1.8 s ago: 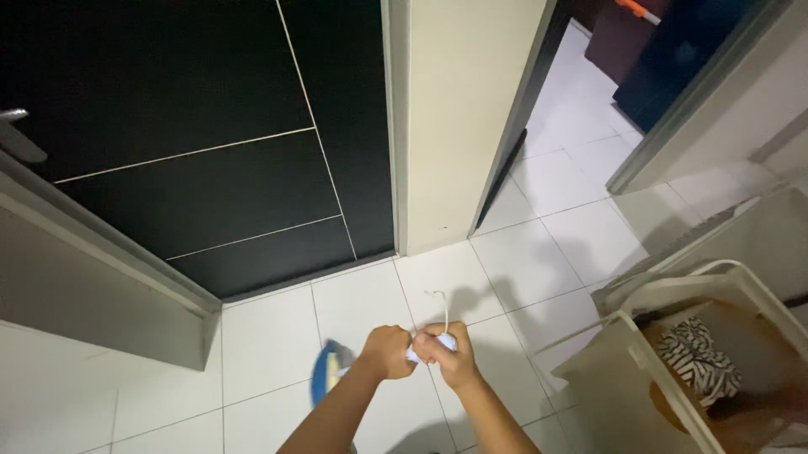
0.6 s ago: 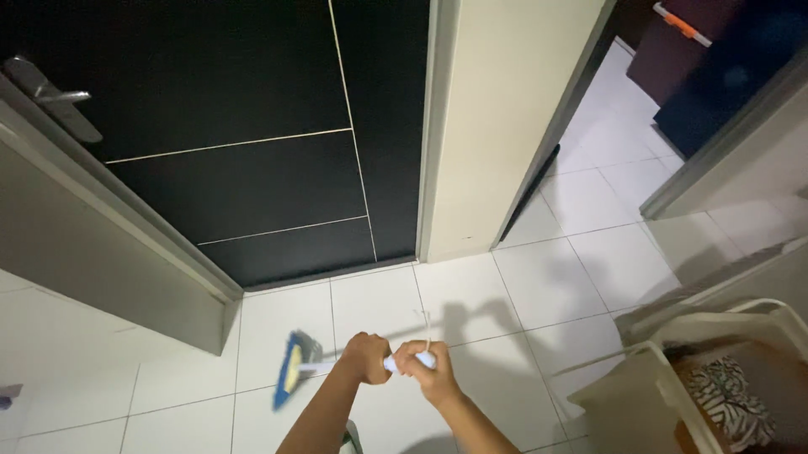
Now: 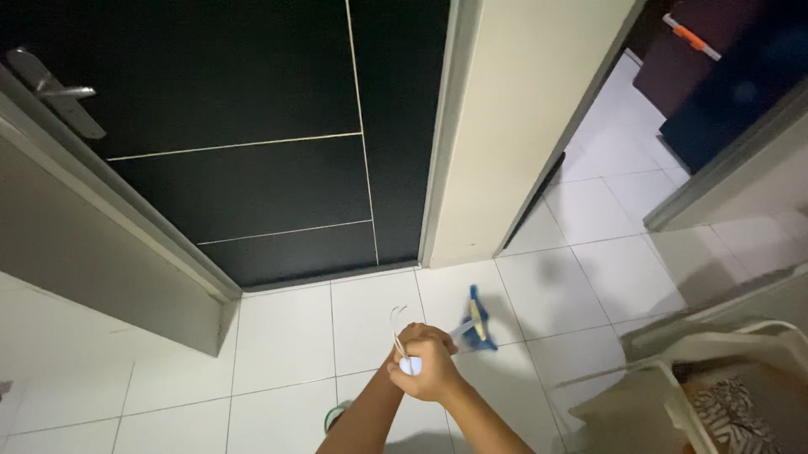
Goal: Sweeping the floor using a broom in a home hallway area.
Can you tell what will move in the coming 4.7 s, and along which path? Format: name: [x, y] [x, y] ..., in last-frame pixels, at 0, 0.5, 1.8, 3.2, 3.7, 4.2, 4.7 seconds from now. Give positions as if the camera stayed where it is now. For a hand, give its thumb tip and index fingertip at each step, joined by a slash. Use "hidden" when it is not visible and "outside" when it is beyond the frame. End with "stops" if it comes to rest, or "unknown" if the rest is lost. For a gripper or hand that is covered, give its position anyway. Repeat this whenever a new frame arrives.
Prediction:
blue broom with pale handle: [444, 338] [326, 272] [411, 196] [400, 214] [453, 204] stops
left hand: [448, 349]/[444, 343] [370, 282]/[364, 283] [424, 209]/[431, 202] [441, 225]/[438, 224] [473, 236]/[478, 228] [468, 217]/[465, 214] [462, 214]/[467, 212]
right hand: [393, 363]/[402, 360] [378, 257]/[377, 258] [418, 177]/[418, 181] [464, 185]/[464, 186] [438, 200]/[439, 200] [483, 180]/[487, 182] [438, 183]/[439, 186]

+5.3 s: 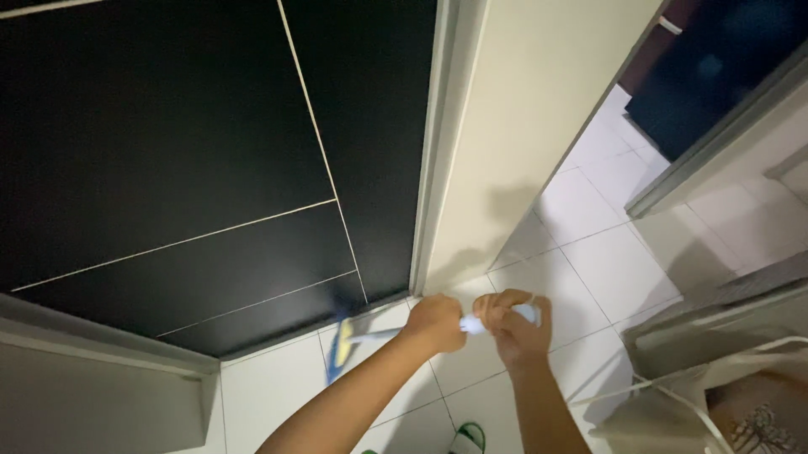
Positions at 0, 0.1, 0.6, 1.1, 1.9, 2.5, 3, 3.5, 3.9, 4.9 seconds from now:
blue broom with pale handle: [417, 330] [405, 333] [473, 323] [421, 342] [460, 370] [405, 449] outside outside outside outside
left hand: [457, 336]/[454, 327] [443, 338]/[440, 331] [477, 334]/[478, 325] [453, 343]/[449, 336] [479, 385]/[472, 376] [436, 439]/[448, 423] outside outside outside outside
right hand: [491, 314]/[501, 327] [475, 317]/[487, 330] [448, 332]/[458, 335] [473, 325]/[482, 334] [450, 415]/[456, 415] outside outside outside outside outside

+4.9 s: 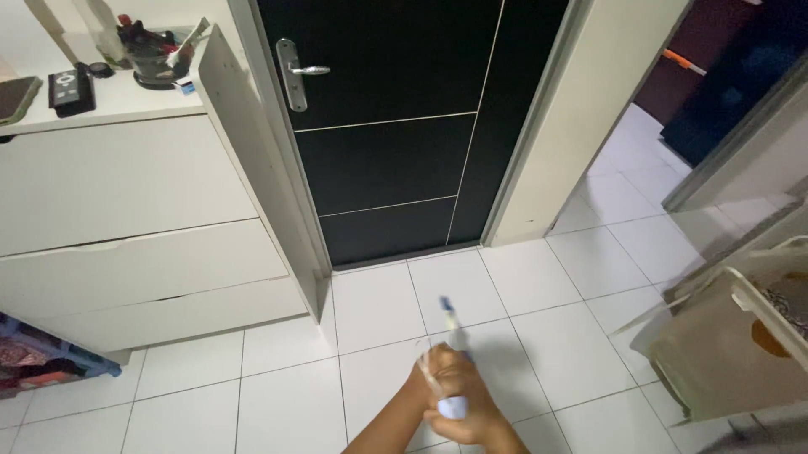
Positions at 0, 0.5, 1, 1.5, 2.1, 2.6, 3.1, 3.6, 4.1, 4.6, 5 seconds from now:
blue broom with pale handle: [453, 372] [395, 402] [516, 352] [543, 324] [600, 246] [643, 178] [644, 158] [704, 107] [739, 79] [726, 105] [793, 78]
left hand: [470, 383]/[465, 381] [433, 403]/[425, 400] [513, 391]/[514, 377] [588, 334]/[588, 322] [608, 268]/[615, 259] [673, 193]/[667, 193] [668, 177]/[666, 175] [700, 126]/[696, 123] [740, 93]/[739, 92] [713, 131]/[715, 130] [793, 107]/[792, 106]
right hand: [430, 413]/[441, 403] [446, 369]/[450, 385] [462, 394]/[472, 395] [606, 305]/[610, 308] [598, 251]/[608, 255] [668, 166]/[671, 176] [680, 136]/[681, 141] [679, 109]/[679, 107] [753, 56]/[750, 61] [723, 87]/[727, 93] [805, 60]/[806, 65]

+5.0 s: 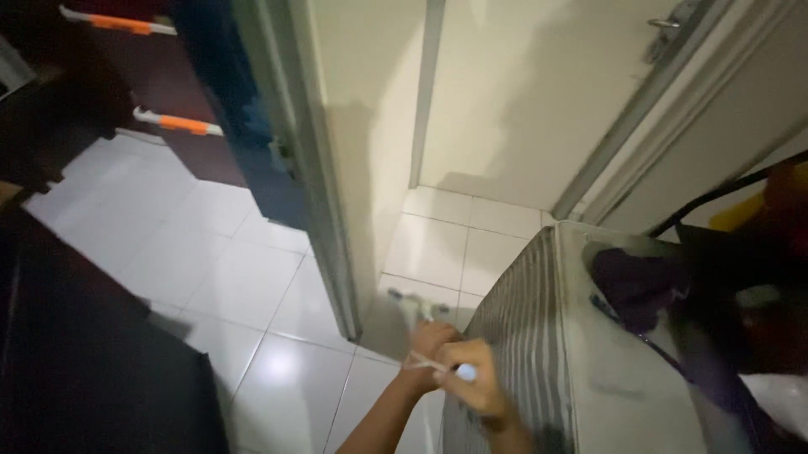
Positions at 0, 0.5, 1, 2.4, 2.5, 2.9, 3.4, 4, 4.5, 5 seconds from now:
blue broom with pale handle: [437, 340] [471, 387] [489, 328] [531, 203] [539, 194] [644, 197] [597, 209] [598, 209] [605, 218] [668, 218]
left hand: [467, 357]/[461, 344] [509, 390]/[508, 380] [496, 355]/[497, 341] [560, 222]/[547, 220] [572, 210]/[560, 208] [670, 231]/[664, 228] [619, 235]/[621, 236] [611, 226]/[612, 220] [629, 231]/[631, 228] [690, 224]/[699, 220]
right hand: [441, 372]/[449, 375] [519, 371]/[517, 371] [491, 360]/[494, 361] [545, 221]/[557, 216] [567, 208]/[576, 200] [696, 159]/[692, 157] [665, 193]/[659, 187] [614, 185]/[611, 183] [667, 199]/[660, 192] outside

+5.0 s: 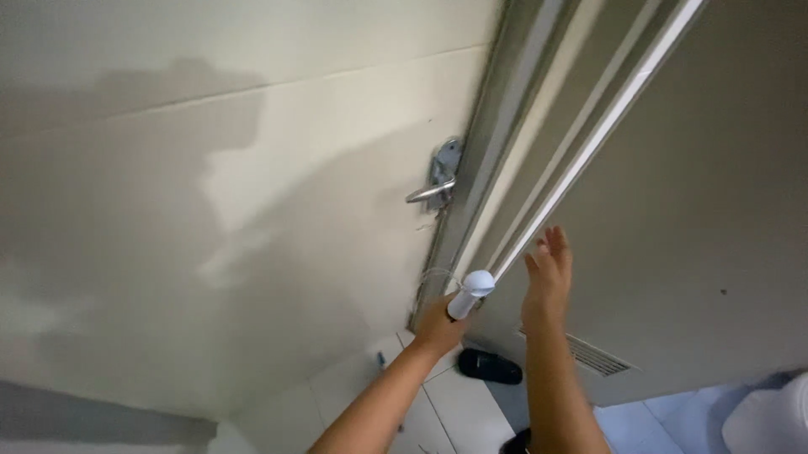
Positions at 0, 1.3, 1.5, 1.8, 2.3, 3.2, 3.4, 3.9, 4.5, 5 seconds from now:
blue broom with pale handle: [452, 315] [431, 298] [434, 311] [446, 313] [481, 296] [497, 291] [498, 297] [493, 298] [472, 293] [426, 284]
beige door with vent grille: [675, 221] [587, 158] [602, 170] [629, 187] [654, 175] [605, 153] [606, 147] [609, 148] [576, 123] [576, 123]
left hand: [471, 313]/[476, 301] [449, 271]/[437, 255] [454, 285]/[445, 274] [471, 288]/[465, 281] [510, 276]/[503, 262] [522, 276]/[516, 260] [524, 283]/[518, 268] [521, 283]/[515, 270] [495, 276]/[495, 269] [446, 285]/[449, 281]
right hand: [543, 248]/[554, 228] [447, 247]/[464, 213] [467, 261]/[490, 222] [496, 263]/[526, 229] [527, 250]/[564, 230] [510, 243]/[544, 219] [510, 245]/[539, 223] [513, 250]/[542, 222] [493, 259]/[483, 255] [419, 272]/[424, 268]

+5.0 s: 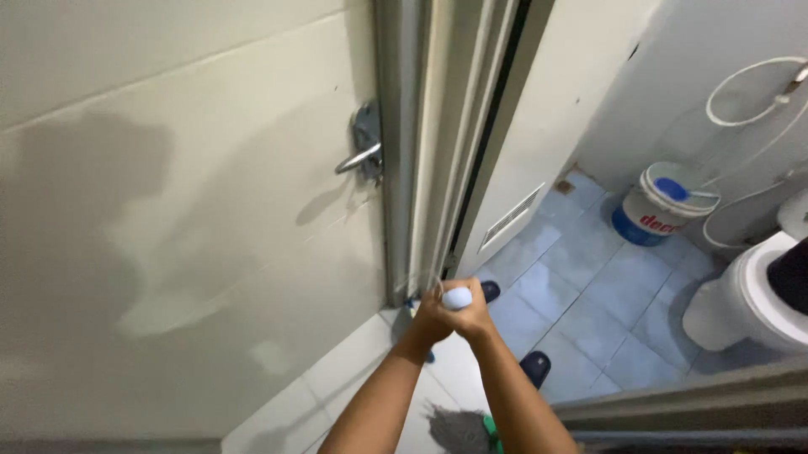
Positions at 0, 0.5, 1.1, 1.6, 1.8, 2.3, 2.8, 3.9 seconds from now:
blue broom with pale handle: [438, 313] [417, 331] [447, 364] [519, 358] [510, 385] [510, 365] [475, 344] [461, 329]
left hand: [457, 308]/[459, 302] [465, 304]/[465, 306] [477, 356]/[477, 359] [534, 360]/[536, 356] [516, 378]/[518, 381] [545, 359]/[538, 365] [494, 331]/[496, 318] [495, 323]/[497, 319]
right hand: [432, 306]/[436, 300] [465, 301]/[470, 300] [486, 348]/[486, 351] [538, 363]/[539, 362] [505, 376]/[508, 372] [571, 360]/[566, 359] [495, 338]/[494, 334] [512, 326]/[508, 327]

